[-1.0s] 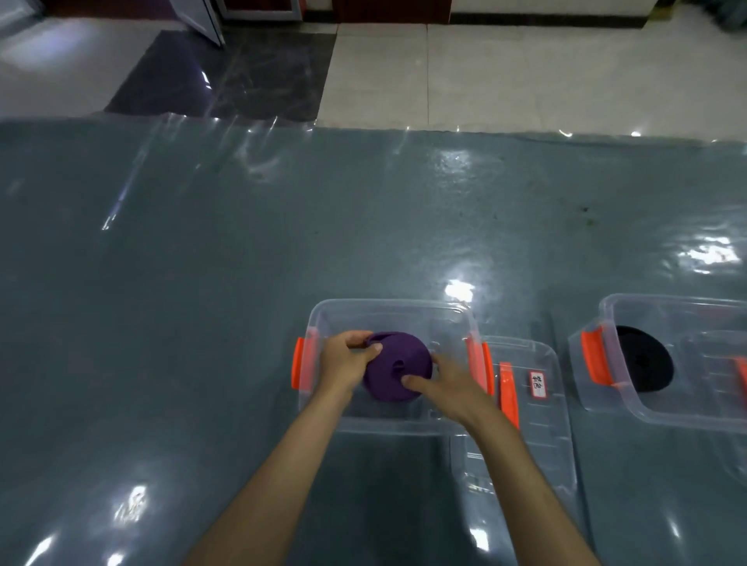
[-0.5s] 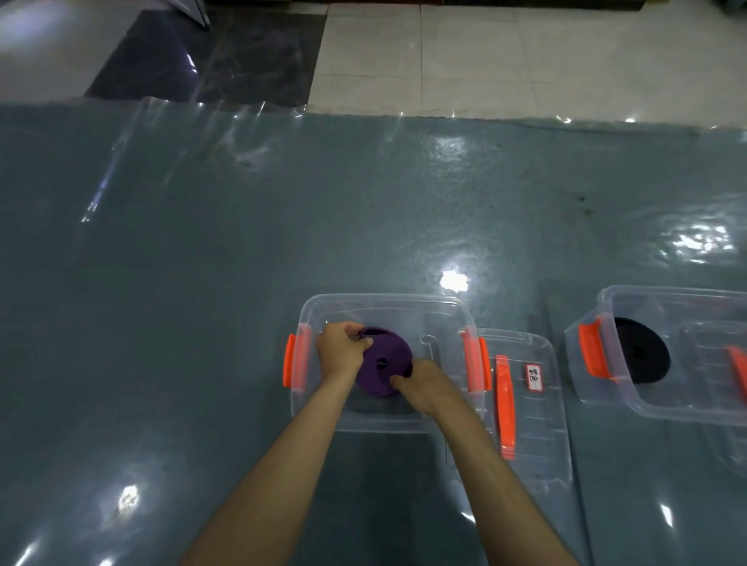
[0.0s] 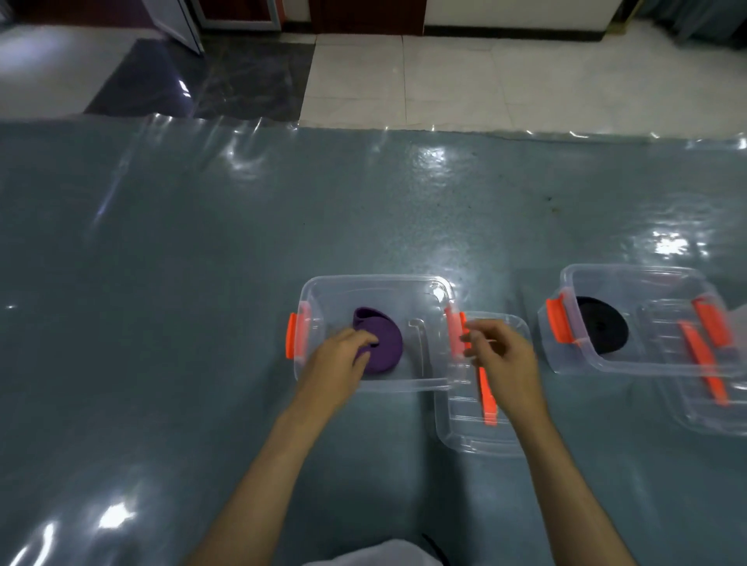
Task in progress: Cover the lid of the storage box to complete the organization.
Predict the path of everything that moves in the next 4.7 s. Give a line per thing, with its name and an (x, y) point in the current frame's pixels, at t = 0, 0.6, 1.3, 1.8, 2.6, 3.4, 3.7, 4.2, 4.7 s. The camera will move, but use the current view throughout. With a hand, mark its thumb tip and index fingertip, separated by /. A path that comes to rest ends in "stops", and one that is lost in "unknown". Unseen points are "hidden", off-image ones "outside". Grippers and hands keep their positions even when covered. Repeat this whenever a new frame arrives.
clear lid with orange handle: (484, 383) (488, 386) (530, 444) (435, 365) (378, 333) stops
left hand: (360, 354)/(372, 339) (331, 438)/(347, 379) (340, 440)/(354, 385) (308, 399)/(323, 384) (305, 353)/(286, 324) (305, 354)/(298, 334) (307, 352)/(298, 326) (321, 375)/(321, 338) (511, 449)/(517, 426)
right hand: (474, 337)/(465, 329) (482, 391)/(491, 394) (527, 460)/(539, 453) (443, 381)/(442, 356) (468, 346)/(470, 311) (455, 342)/(458, 329) (456, 344)/(461, 332) (464, 362)/(468, 345) (638, 486)/(635, 470)

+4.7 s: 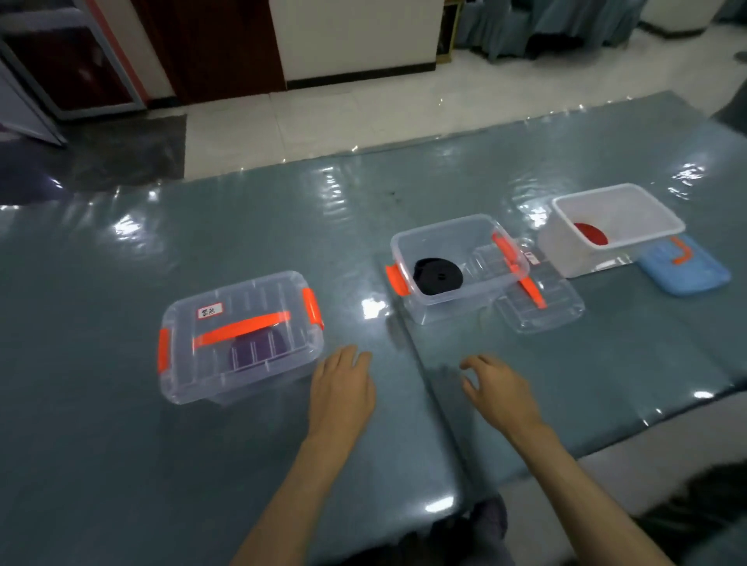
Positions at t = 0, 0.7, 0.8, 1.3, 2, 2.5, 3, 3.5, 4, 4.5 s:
clear lid with orange handle: (529, 286) (529, 286) (529, 286) (531, 286) (582, 297) (455, 258) stops
left hand: (359, 382)/(364, 364) (459, 336)/(457, 286) (462, 339)/(455, 288) (456, 346)/(452, 291) (460, 341)/(452, 292) (424, 301)/(402, 290) (420, 279)/(395, 283) (421, 284)/(417, 276) (559, 315)/(549, 299) (618, 275)/(616, 239)
right hand: (466, 378)/(465, 369) (565, 315)/(557, 305) (563, 306)/(555, 299) (529, 287)/(540, 285) (594, 304)/(601, 295) (460, 263)/(461, 249) (512, 258)/(513, 253) (518, 253)/(514, 258) (625, 308)/(614, 302) (693, 286)/(684, 282)

